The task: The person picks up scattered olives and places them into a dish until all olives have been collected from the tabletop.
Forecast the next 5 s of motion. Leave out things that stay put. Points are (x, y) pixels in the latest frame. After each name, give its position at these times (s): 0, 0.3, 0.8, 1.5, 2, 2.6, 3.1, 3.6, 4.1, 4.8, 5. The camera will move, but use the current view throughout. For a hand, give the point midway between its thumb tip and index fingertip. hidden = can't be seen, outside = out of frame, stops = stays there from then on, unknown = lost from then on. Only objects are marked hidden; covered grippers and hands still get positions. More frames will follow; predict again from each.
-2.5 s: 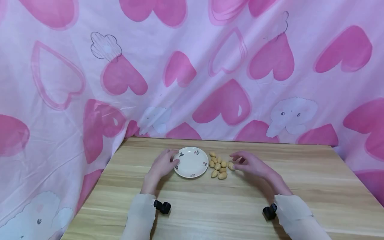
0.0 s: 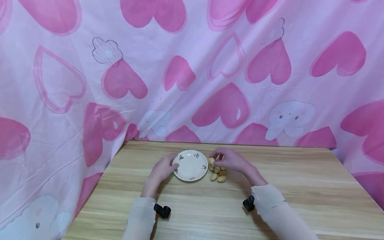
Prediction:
tan olive: (211, 161) (206, 160) (198, 158) (191, 158) stops
right hand: (212, 162) (205, 161) (197, 159) (191, 159) (196, 158) (205, 159) (211, 161) (218, 164) (224, 166) stops

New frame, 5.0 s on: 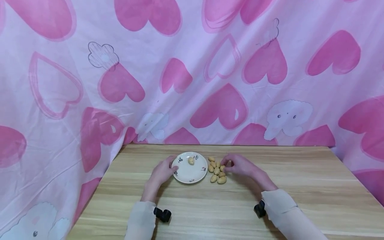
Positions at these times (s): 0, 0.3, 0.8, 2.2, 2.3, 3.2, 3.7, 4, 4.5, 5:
tan olive: (223, 168) (223, 168) (220, 164) (203, 160) (202, 160) (196, 161) stops
right hand: (223, 170) (223, 169) (221, 165) (203, 161) (202, 161) (196, 162) (199, 160) (203, 160) (209, 162) (213, 163)

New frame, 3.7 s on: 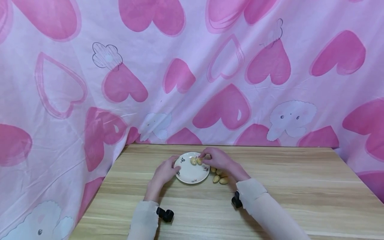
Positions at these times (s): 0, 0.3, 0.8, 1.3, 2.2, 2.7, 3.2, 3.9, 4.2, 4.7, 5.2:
tan olive: (221, 165) (221, 165) (221, 165) (221, 165) (221, 165) (221, 164) (220, 165) (220, 163) (217, 162) (209, 162) (205, 164)
right hand: (201, 161) (206, 160) (211, 162) (216, 164) (220, 165) (220, 166) (221, 165) (220, 165) (217, 164) (209, 164) (204, 167)

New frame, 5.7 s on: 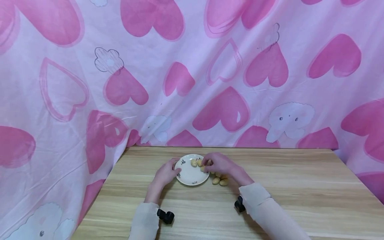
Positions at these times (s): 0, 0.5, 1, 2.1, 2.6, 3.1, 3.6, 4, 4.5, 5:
tan olive: (213, 161) (213, 161) (213, 161) (214, 161) (214, 161) (215, 160) (212, 164) (210, 166) (206, 170) (203, 173)
right hand: (203, 169) (211, 162) (213, 159) (215, 162) (215, 162) (215, 161) (212, 165) (209, 167) (205, 172) (203, 175)

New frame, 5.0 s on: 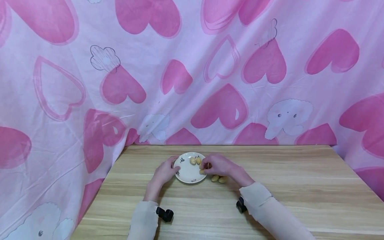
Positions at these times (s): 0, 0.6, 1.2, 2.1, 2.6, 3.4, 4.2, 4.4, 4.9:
tan olive: (212, 163) (212, 163) (212, 163) (212, 163) (213, 162) (209, 164) (201, 169) (199, 172) (195, 176)
right hand: (202, 173) (208, 168) (211, 163) (212, 163) (213, 162) (210, 165) (200, 170) (199, 172) (195, 178)

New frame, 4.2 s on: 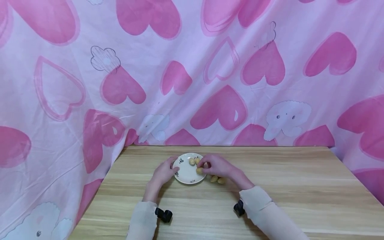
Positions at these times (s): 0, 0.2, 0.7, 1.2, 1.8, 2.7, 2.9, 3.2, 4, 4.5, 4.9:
tan olive: (200, 170) (198, 172) (194, 177) (195, 173) stops
tan olive: (211, 169) (211, 169) (211, 169) (211, 169) (211, 169) (211, 168) (211, 167) (208, 166) (190, 175) stops
right hand: (200, 171) (198, 173) (194, 178) (198, 172) (210, 168) (210, 170) (211, 169) (208, 168) (189, 177) (190, 177) (200, 170)

